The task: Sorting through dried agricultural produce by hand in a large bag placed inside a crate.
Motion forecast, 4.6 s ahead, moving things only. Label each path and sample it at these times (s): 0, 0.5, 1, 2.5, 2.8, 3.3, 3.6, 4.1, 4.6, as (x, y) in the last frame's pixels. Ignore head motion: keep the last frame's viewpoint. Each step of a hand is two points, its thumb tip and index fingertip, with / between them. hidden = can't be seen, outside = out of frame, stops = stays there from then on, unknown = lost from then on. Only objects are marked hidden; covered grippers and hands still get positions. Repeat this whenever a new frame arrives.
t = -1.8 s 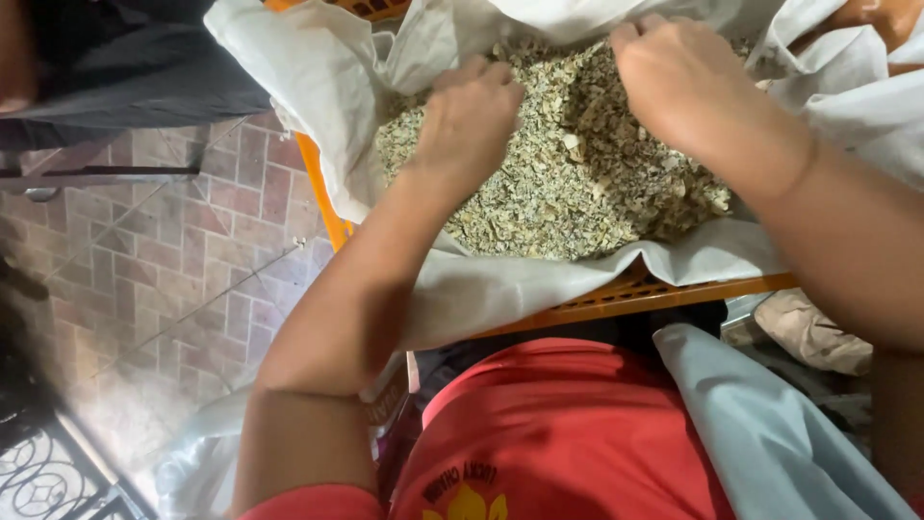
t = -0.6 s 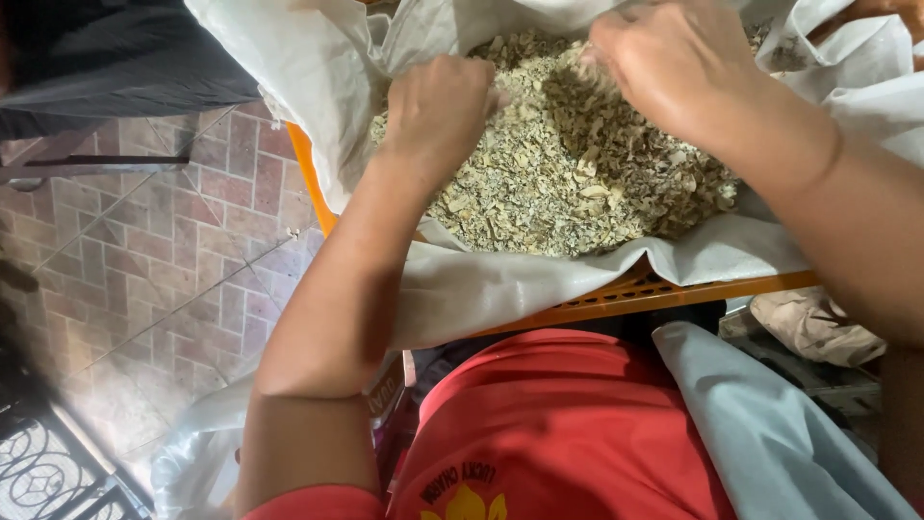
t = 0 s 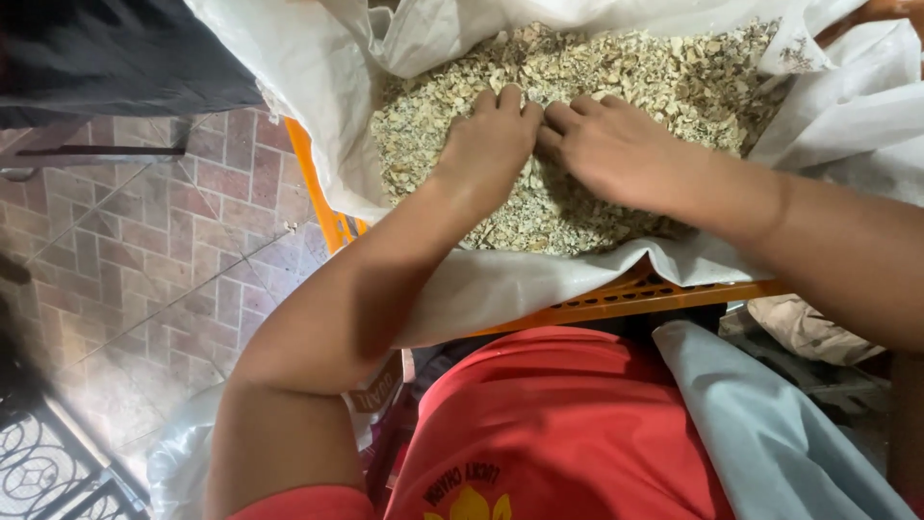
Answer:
left hand: (492, 159)/(521, 120) (443, 144)/(460, 120) (463, 159)/(485, 131) (463, 120)/(485, 133) (489, 114)/(481, 116) (459, 97)/(487, 109) (513, 107)/(480, 105) (481, 92)/(523, 73) (558, 88)/(554, 72)
right hand: (583, 166)/(550, 146) (668, 77)/(629, 84) (571, 180)/(537, 165) (583, 157)/(545, 148) (582, 102)/(558, 112) (576, 103)/(554, 108) (578, 128)/(555, 131) (548, 115)/(538, 101) (546, 91)/(545, 76)

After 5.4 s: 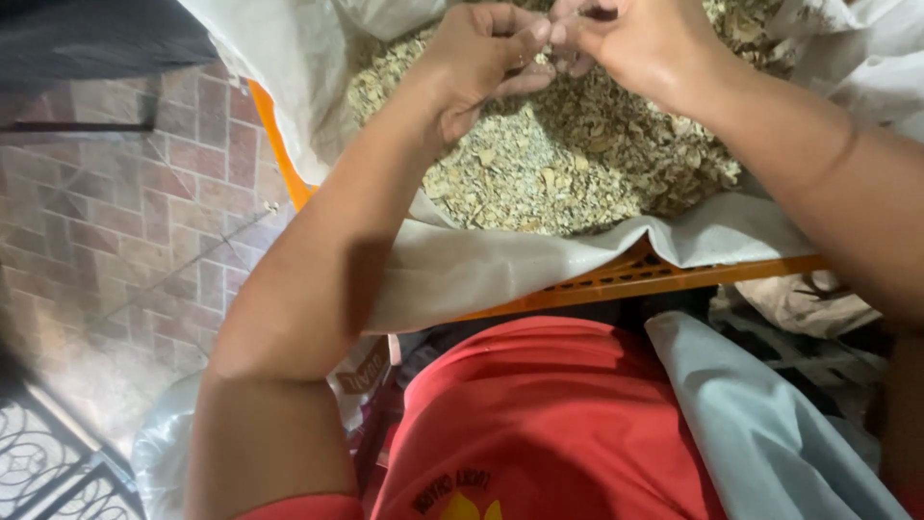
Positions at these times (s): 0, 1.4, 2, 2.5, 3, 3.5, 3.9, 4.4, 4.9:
pile of dried pale green flakes: (556, 113) (554, 114) (554, 112) (561, 111) (558, 107) (559, 113) (566, 110) (564, 106) (575, 112)
left hand: (556, 29)/(556, 40) (516, 28)/(477, 58) (505, 53)/(495, 65) (507, 60)/(487, 63) (520, 51)/(482, 61) (511, 57)/(483, 59) (501, 28)/(474, 59) (513, 51)/(475, 55) (545, 90)/(556, 71)
right hand: (552, 30)/(558, 35) (573, 40)/(553, 46) (614, 77)/(574, 81) (630, 61)/(570, 52) (538, 178)/(502, 145) (578, 51)/(562, 72) (609, 54)/(551, 44) (583, 75)/(544, 58) (550, 150)/(546, 143)

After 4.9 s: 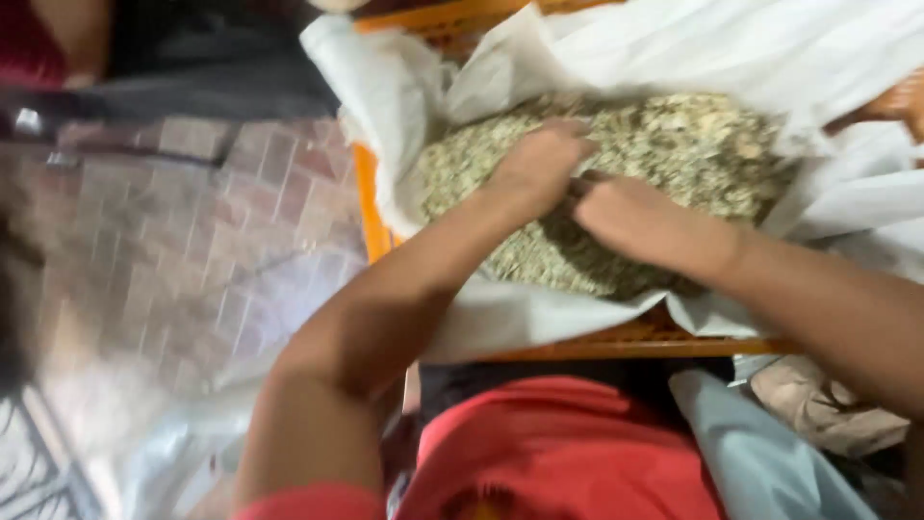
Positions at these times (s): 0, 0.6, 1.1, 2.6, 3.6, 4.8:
left hand: (582, 167)/(592, 153) (530, 183)/(535, 173) (533, 185)/(546, 168) (485, 151)/(503, 159) (532, 194)/(546, 170) (538, 185)/(544, 181)
right hand: (581, 216)/(579, 210) (582, 211)/(575, 202) (597, 202)/(587, 187) (612, 187)/(581, 184) (587, 209)/(582, 199) (587, 201)/(589, 199)

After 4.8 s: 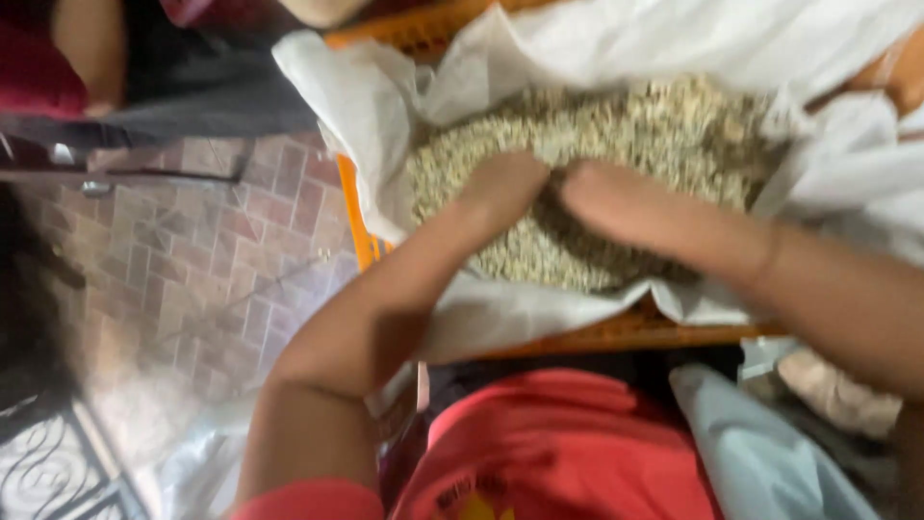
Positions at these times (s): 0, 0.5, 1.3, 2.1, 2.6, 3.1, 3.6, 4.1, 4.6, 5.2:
pile of dried pale green flakes: (592, 181) (590, 190) (588, 188) (585, 192) (589, 189) (580, 186) stops
left hand: (527, 192)/(533, 188) (512, 186)/(510, 180) (540, 207)/(523, 192) (545, 193)/(544, 168) (537, 194)/(543, 165) (540, 186)/(539, 154) (490, 151)/(497, 151) (503, 203)/(598, 152) (507, 147)/(514, 161) (482, 141)/(518, 125)
right hand: (574, 205)/(577, 203) (597, 162)/(589, 161) (595, 168)/(572, 163) (605, 193)/(577, 180) (597, 185)/(581, 183) (659, 205)/(587, 125) (655, 175)/(604, 145) (660, 186)/(607, 126) (656, 154)/(602, 155) (627, 124)/(581, 117)

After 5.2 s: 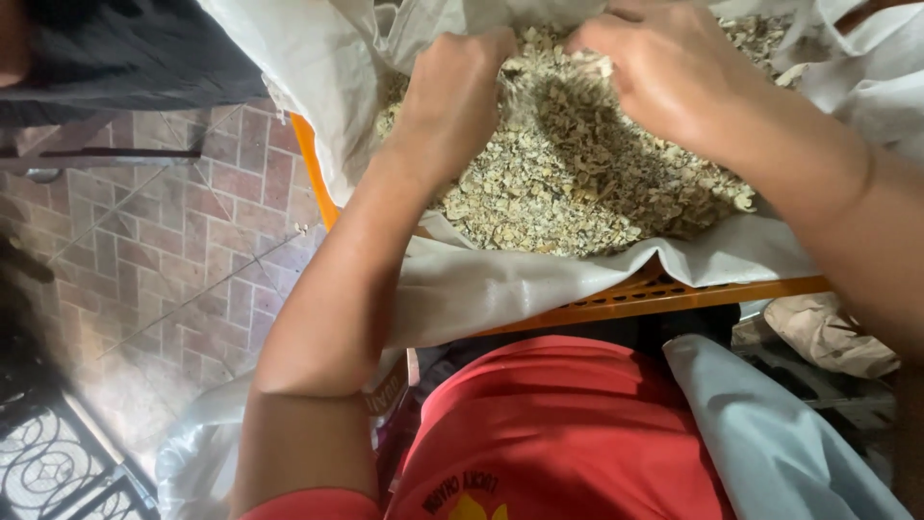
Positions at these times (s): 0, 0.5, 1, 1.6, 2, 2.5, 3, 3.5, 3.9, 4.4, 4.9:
left hand: (459, 87)/(501, 65) (558, 202)/(603, 126) (532, 183)/(583, 151) (504, 102)/(506, 109) (494, 185)/(542, 84) (492, 118)/(509, 98) (467, 117)/(505, 103) (469, 96)/(506, 86) (477, 79)/(491, 96) (474, 91)/(496, 78) (499, 121)/(524, 133)
right hand: (629, 56)/(574, 50) (677, 137)/(673, 88) (676, 166)/(639, 137) (610, 100)/(608, 59) (625, 184)/(535, 121) (607, 78)/(583, 77) (599, 84)/(569, 100) (567, 102)/(567, 101) (619, 37)/(601, 29) (608, 60)/(609, 67) (645, 119)/(592, 101)

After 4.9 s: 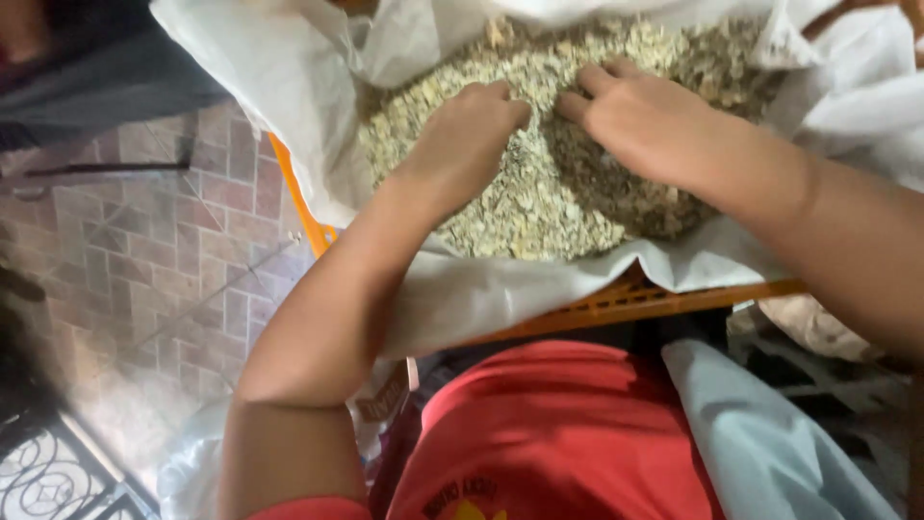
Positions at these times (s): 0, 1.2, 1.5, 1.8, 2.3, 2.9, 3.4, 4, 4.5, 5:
left hand: (476, 128)/(502, 139) (505, 216)/(564, 103) (477, 139)/(516, 123) (475, 118)/(477, 113) (527, 201)/(543, 73) (487, 135)/(520, 104) (477, 131)/(465, 132) (463, 142)/(469, 101) (517, 133)/(540, 124) (524, 108)/(511, 111)
right hand: (621, 121)/(567, 105) (693, 179)/(561, 112) (648, 146)/(595, 129) (592, 107)/(588, 104) (576, 216)/(532, 103) (592, 128)/(553, 111) (584, 109)/(576, 104) (648, 75)/(605, 21) (600, 146)/(588, 147) (582, 94)/(585, 109)

